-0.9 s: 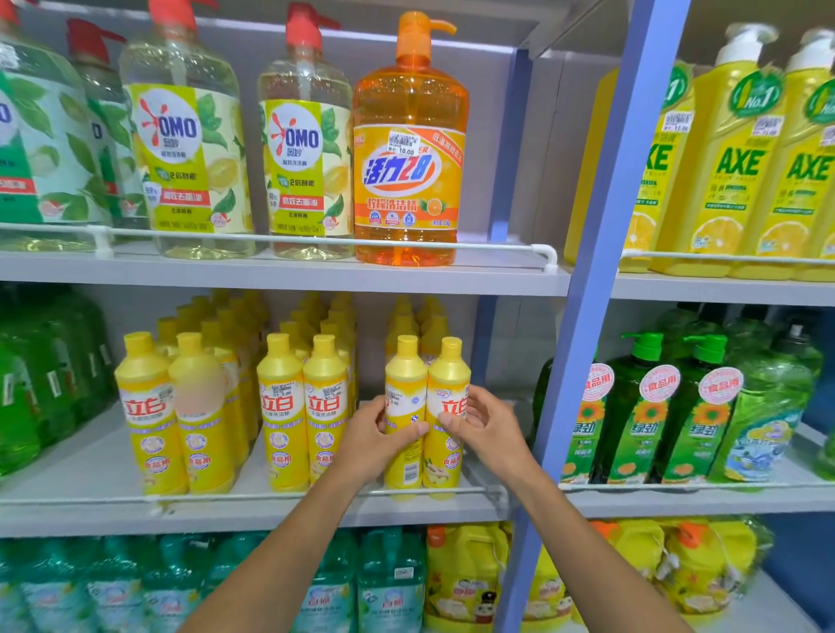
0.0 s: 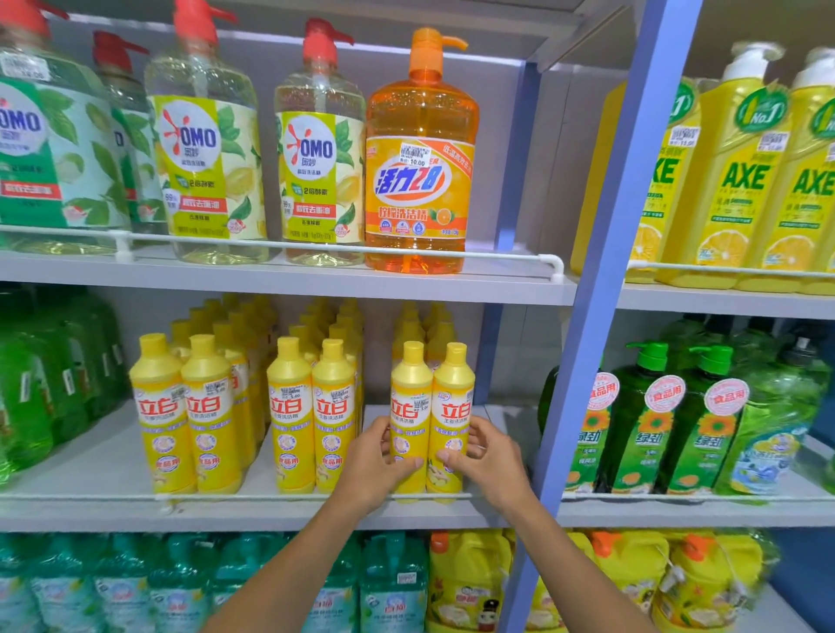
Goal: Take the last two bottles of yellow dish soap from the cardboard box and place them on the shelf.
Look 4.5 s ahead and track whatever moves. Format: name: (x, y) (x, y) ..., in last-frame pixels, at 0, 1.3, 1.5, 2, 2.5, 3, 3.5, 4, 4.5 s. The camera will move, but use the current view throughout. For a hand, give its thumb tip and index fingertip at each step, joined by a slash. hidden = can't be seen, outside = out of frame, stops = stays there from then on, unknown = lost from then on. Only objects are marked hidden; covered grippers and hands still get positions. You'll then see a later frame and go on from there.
yellow dish soap bottle: (410, 420) (407, 406) (408, 405) (408, 400) (410, 402) (410, 405) (400, 402) stops
yellow dish soap bottle: (450, 422) (444, 406) stops
left hand: (423, 463)/(407, 427) (420, 451)/(397, 424) (420, 450)/(397, 424) (420, 448)/(398, 423) (421, 446)/(402, 423) (423, 481)/(403, 450) (280, 597)/(280, 506) (272, 453)/(260, 403) (300, 390)/(281, 361)
right hand: (437, 457)/(453, 422) (428, 447)/(439, 431) (428, 444)/(437, 428) (428, 442)/(436, 428) (429, 441)/(438, 428) (437, 466)/(451, 444) (347, 575)/(390, 499) (307, 438)/(342, 401) (322, 387)/(344, 369)

